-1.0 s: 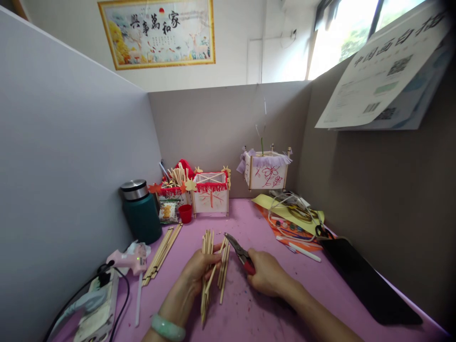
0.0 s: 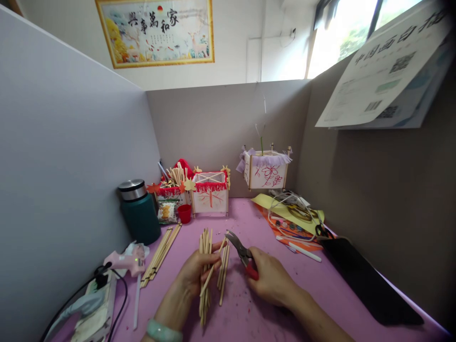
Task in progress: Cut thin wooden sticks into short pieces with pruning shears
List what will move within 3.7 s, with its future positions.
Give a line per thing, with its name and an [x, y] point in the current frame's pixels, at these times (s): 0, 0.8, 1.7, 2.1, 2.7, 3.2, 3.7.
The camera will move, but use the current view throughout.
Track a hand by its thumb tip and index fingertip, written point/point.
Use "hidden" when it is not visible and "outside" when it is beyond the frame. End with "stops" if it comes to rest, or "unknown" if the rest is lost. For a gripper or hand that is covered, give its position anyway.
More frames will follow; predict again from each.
red-handled pruning shears: [247, 258] [247, 256] [260, 250] [248, 256] [244, 260] [251, 255] [251, 253]
large bundle of wooden sticks: [205, 271] [213, 268] [212, 273] [207, 269] [211, 270] [207, 269] [188, 247]
single thin wooden stick: [213, 266] [226, 260] [219, 274] [210, 266] [211, 269] [209, 263] [214, 265]
left hand: [222, 257]/[224, 244] [229, 246]/[228, 248] [231, 264]/[238, 258] [221, 248]/[226, 240] [225, 250]/[228, 241] [218, 249]/[222, 240] [198, 245]/[195, 234]
right hand: [252, 276]/[249, 265] [235, 268]/[241, 263] [251, 265]/[250, 252] [253, 273]/[248, 259] [251, 279]/[249, 267] [255, 270]/[254, 264] [254, 269]/[255, 263]

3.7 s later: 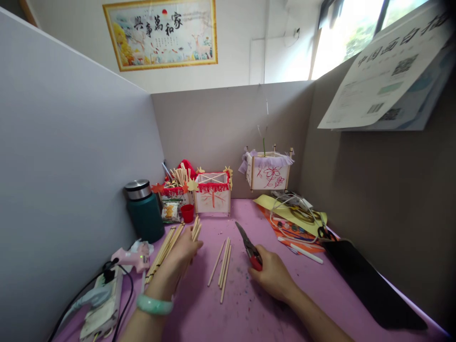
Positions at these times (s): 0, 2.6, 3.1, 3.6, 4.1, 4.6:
red-handled pruning shears: [252, 253] [248, 260] [249, 260] [248, 260] [248, 261] [254, 269]
large bundle of wooden sticks: [190, 245] [174, 260] stops
crumpled white tissue: hidden hidden [123, 254] [130, 241] [143, 207] [188, 242]
right hand: [254, 268]/[255, 262] [252, 274]/[251, 260] [253, 273]/[251, 260] [253, 273]/[252, 261] [251, 275]/[251, 259] [247, 269]/[252, 254]

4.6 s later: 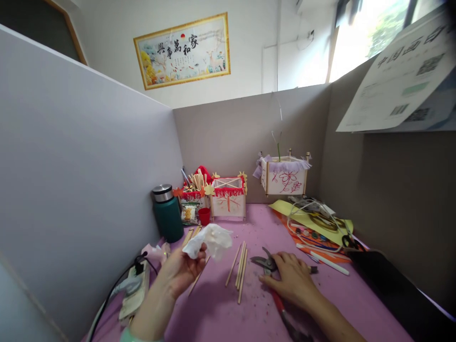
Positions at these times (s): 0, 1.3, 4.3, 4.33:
crumpled white tissue: [209, 241] [251, 278] hidden hidden
left hand: [200, 250]/[203, 243] [252, 289]/[253, 292] unknown
right hand: [264, 273]/[270, 259] [258, 272]/[256, 276] unknown

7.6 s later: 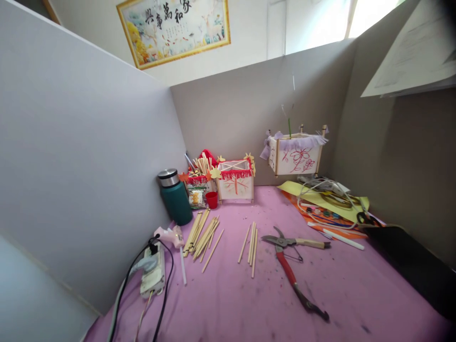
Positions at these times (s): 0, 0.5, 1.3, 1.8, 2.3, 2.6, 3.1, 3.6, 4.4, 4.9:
red-handled pruning shears: [286, 253] [286, 253] [286, 253] [286, 253] [286, 253] [284, 247] [291, 229] [285, 206] [295, 214] [293, 216]
small bunch of wooden sticks: [252, 246] [252, 246] [252, 246] [252, 246] [254, 241] [251, 234] [255, 235] [250, 217] [255, 220] [258, 230]
crumpled white tissue: hidden hidden [272, 276] [210, 242] [172, 221] stops

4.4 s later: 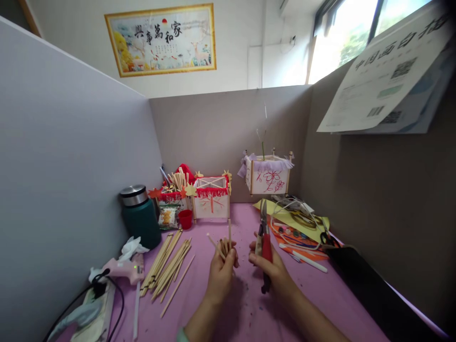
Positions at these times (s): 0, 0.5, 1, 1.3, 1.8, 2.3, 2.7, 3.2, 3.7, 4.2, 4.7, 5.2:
red-handled pruning shears: [264, 243] [263, 247] [252, 254] [250, 257] [240, 261] [246, 257] [246, 260] [248, 263] [247, 259] [253, 257] [248, 258] [252, 255]
small bunch of wooden sticks: [224, 251] [228, 263] [224, 272] [223, 273] [219, 271] [213, 274] [209, 277] [212, 277] [211, 275] [214, 276] [219, 277] [219, 275]
left hand: [235, 247]/[235, 244] [233, 248]/[234, 245] [234, 252]/[228, 249] [231, 251]/[228, 249] [226, 247]/[226, 246] [224, 246]/[225, 246] [224, 249]/[225, 249] [226, 252]/[225, 253] [225, 249]/[224, 250] [223, 246]/[223, 250] [221, 243]/[222, 250] [219, 242]/[217, 248]
right hand: [252, 253]/[255, 237] [250, 260]/[250, 247] [244, 270]/[244, 256] [243, 274]/[241, 256] [243, 284]/[242, 248] [256, 280]/[249, 243] [260, 282]/[249, 253] [260, 279]/[256, 270] [259, 280]/[252, 248] [254, 272]/[249, 260] [240, 277]/[240, 265] [241, 274]/[243, 261]

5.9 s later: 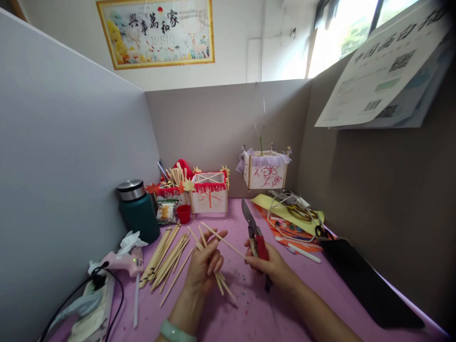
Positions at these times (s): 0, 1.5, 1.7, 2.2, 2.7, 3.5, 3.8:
red-handled pruning shears: [257, 240] [245, 253] [244, 254] stops
left hand: [217, 239]/[216, 235] [222, 248]/[222, 243] [221, 249]/[221, 241] [222, 249]/[223, 241] [220, 251]/[223, 241] [219, 248]/[220, 238] [218, 245]/[220, 238]
right hand: [246, 258]/[247, 246] [251, 274]/[246, 246] [251, 276]/[247, 245] [256, 279]/[248, 258] [256, 275]/[252, 264] [254, 273]/[250, 265] [253, 278]/[245, 248]

